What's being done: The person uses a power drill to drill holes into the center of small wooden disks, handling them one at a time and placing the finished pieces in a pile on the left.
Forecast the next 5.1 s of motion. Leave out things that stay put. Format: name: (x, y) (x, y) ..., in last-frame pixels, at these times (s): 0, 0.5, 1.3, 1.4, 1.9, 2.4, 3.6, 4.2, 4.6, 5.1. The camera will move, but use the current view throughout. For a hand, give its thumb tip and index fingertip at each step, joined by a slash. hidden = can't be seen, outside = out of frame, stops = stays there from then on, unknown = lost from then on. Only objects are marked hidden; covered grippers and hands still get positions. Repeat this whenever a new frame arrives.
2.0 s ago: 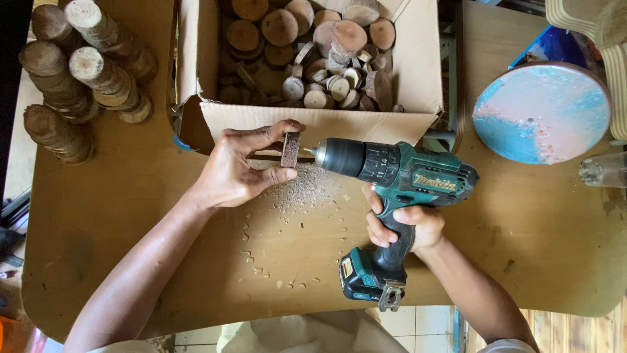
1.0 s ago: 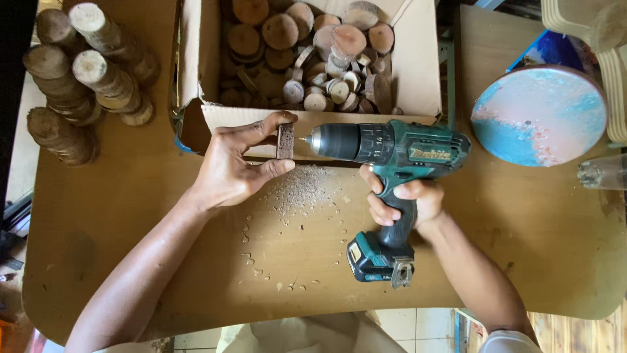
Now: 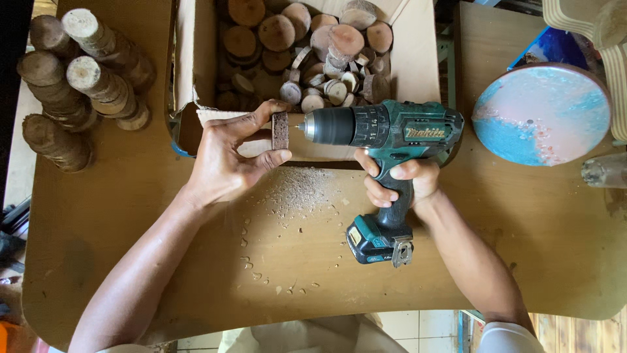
teal Makita cordless drill: (396, 144) (392, 147) (401, 149) (400, 149) (398, 151) (398, 150) (397, 148) (415, 146) (404, 153) (395, 157)
thick dark-speckled wooden disk: (280, 130) (284, 134) (287, 136) (287, 134) (288, 134) (284, 134) (282, 138) (235, 107) (243, 127) (254, 134)
left hand: (286, 155)/(282, 108) (287, 158)/(285, 113) (301, 163)/(291, 115) (299, 163)/(291, 112) (297, 162)/(291, 113) (290, 158)/(282, 111) (290, 166)/(286, 118) (251, 131)/(227, 92) (269, 139)/(233, 106) (253, 140)/(232, 107)
right hand: (399, 173)/(373, 167) (395, 177)/(367, 171) (409, 173)/(377, 172) (407, 174)/(376, 173) (406, 175)/(374, 174) (404, 176)/(375, 175) (405, 175)/(373, 174) (422, 174)/(387, 162) (414, 178)/(375, 171) (407, 180)/(368, 179)

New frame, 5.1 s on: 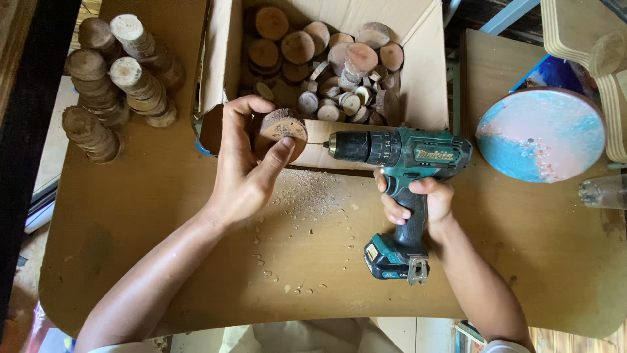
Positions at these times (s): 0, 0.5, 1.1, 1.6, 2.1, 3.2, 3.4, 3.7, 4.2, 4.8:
teal Makita cordless drill: (407, 165) (384, 183) (379, 186) stops
thick dark-speckled wooden disk: (282, 134) (261, 126) (150, 153) (144, 147) (148, 144) stops
large plain tan wooden disk: (271, 23) (271, 23) (271, 23) (271, 23) (271, 23) (271, 23) (285, 27) (315, 18) (326, 63) (298, 7)
left hand: (281, 140)/(264, 109) (269, 135)/(250, 106) (172, 169)/(131, 134) (173, 154)/(121, 136) (177, 138)/(133, 104) (261, 60)/(266, 27) (293, 58)/outside (329, 47)/outside (331, 62)/(317, 27) (300, 18)/outside
right hand: (417, 186)/(379, 185) (399, 203)/(362, 205) (392, 207)/(367, 210) (392, 205)/(367, 211) (393, 206)/(365, 213) (391, 203)/(364, 213) stops

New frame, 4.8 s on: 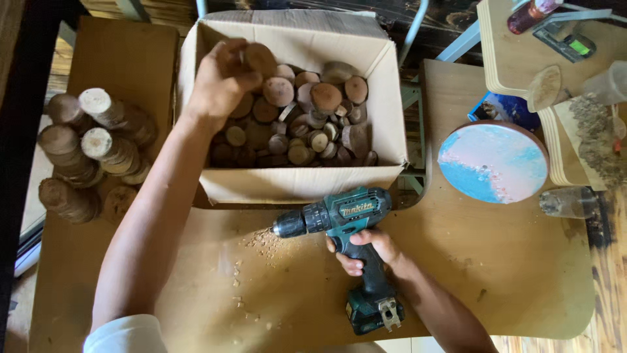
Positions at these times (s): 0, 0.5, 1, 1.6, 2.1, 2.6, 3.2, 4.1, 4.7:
teal Makita cordless drill: (344, 223) (344, 221) (343, 223) (343, 222) (342, 222) (345, 222) (371, 217) (385, 214) (388, 219)
small pale wooden disk: (319, 141) (319, 141) (319, 141) (316, 110) (319, 120) (299, 133) (262, 198) (283, 190) (276, 188)
left hand: (259, 78)/(249, 45) (316, 131)/(318, 112) (324, 144)/(310, 132) (321, 118)/(318, 111) (321, 113)/(329, 111) (298, 134)/(311, 128) (260, 203)/(271, 180) (273, 203)/(284, 175) (268, 199)/(282, 171)
right hand: (355, 242)/(333, 251) (356, 236)/(331, 247) (356, 238)/(331, 249) (354, 237)/(331, 248) (353, 238)/(330, 250) (354, 241)/(330, 250) (376, 247)/(347, 238) (382, 247)/(351, 224) (386, 251)/(354, 231)

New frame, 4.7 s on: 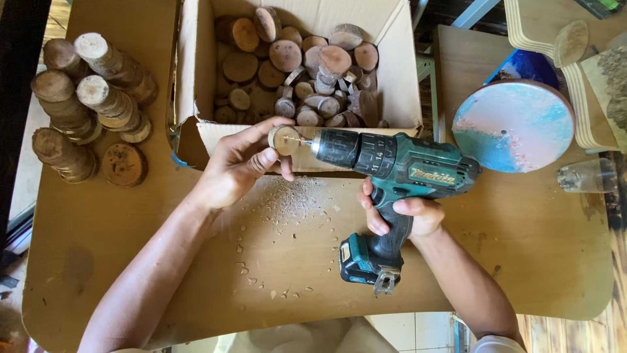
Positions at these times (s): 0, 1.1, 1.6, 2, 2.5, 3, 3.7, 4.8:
teal Makita cordless drill: (402, 178) (399, 184) (397, 180) (393, 178) (384, 156) (382, 158) (378, 160) (386, 164)
small pale wooden disk: (284, 140) (279, 152) (276, 152) (276, 147) (271, 141) (272, 144) (280, 150) (277, 146)
left hand: (275, 150)/(290, 122) (274, 164)/(290, 138) (273, 166)/(289, 143) (278, 166)/(283, 139) (277, 157)/(280, 130) (277, 160)/(280, 133) (282, 166)/(288, 140) (279, 166)/(280, 134)
right hand: (400, 212)/(366, 193) (399, 217)/(366, 200) (400, 212)/(368, 198) (394, 208)/(371, 198) (389, 184)/(366, 179) (388, 186)/(366, 181) (384, 189)/(362, 185) (390, 193)/(366, 186)

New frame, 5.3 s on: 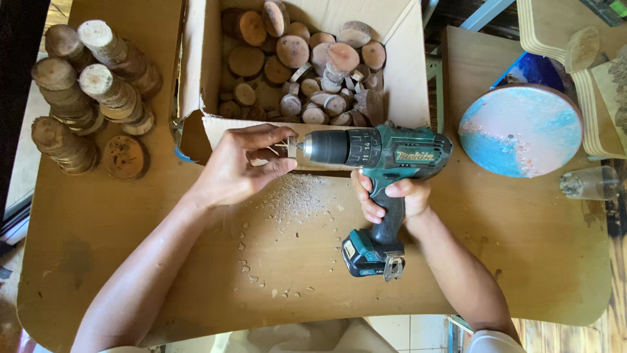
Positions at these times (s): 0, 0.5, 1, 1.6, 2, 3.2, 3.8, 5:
teal Makita cordless drill: (388, 165) (392, 163) (403, 166) (373, 173) (370, 175) (367, 174) (361, 179) (362, 172)
small pale wooden disk: (292, 147) (282, 137) (243, 114) (248, 118) (217, 142) (40, 130) hidden (44, 129)
left hand: (294, 164)/(298, 134) (283, 153)/(286, 123) (224, 126)/(255, 96) (233, 121)/(250, 110) (211, 155)/(210, 120) (48, 134)/(10, 115) (101, 105)/(72, 72) (289, 78)/(271, 83)
right hand: (392, 193)/(366, 185) (395, 192)/(370, 184) (411, 193)/(379, 188) (385, 199)/(356, 199) (382, 201)/(353, 200) (380, 198)/(355, 203) (376, 200)/(345, 208) (379, 190)/(347, 201)

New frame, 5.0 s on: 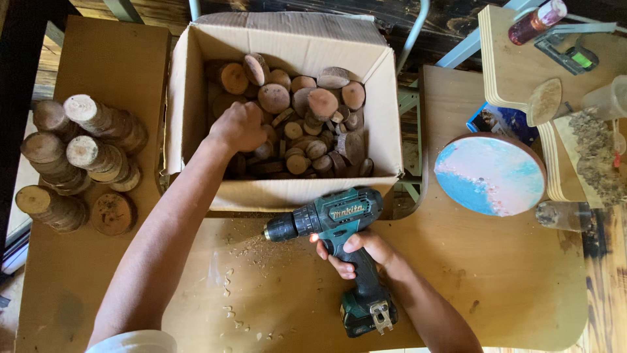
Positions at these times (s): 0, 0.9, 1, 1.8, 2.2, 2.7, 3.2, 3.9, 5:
gray-stained wooden disk: hidden (272, 135) (274, 133) (285, 146) (273, 202) (272, 114) (299, 85) stops
left hand: (270, 124)/(252, 127) (275, 124)/(271, 116) (276, 129)/(267, 115) (283, 165)/(281, 112) (243, 203)/(281, 154) (276, 121)/(267, 105) (280, 86)/(266, 97) (271, 154)/(273, 131) (268, 112)/(275, 103)
right hand: (349, 247)/(322, 254) (349, 244)/(321, 253) (348, 246)/(321, 251) (346, 250)/(320, 252) (346, 251)/(317, 251) (346, 253)/(312, 244) stops

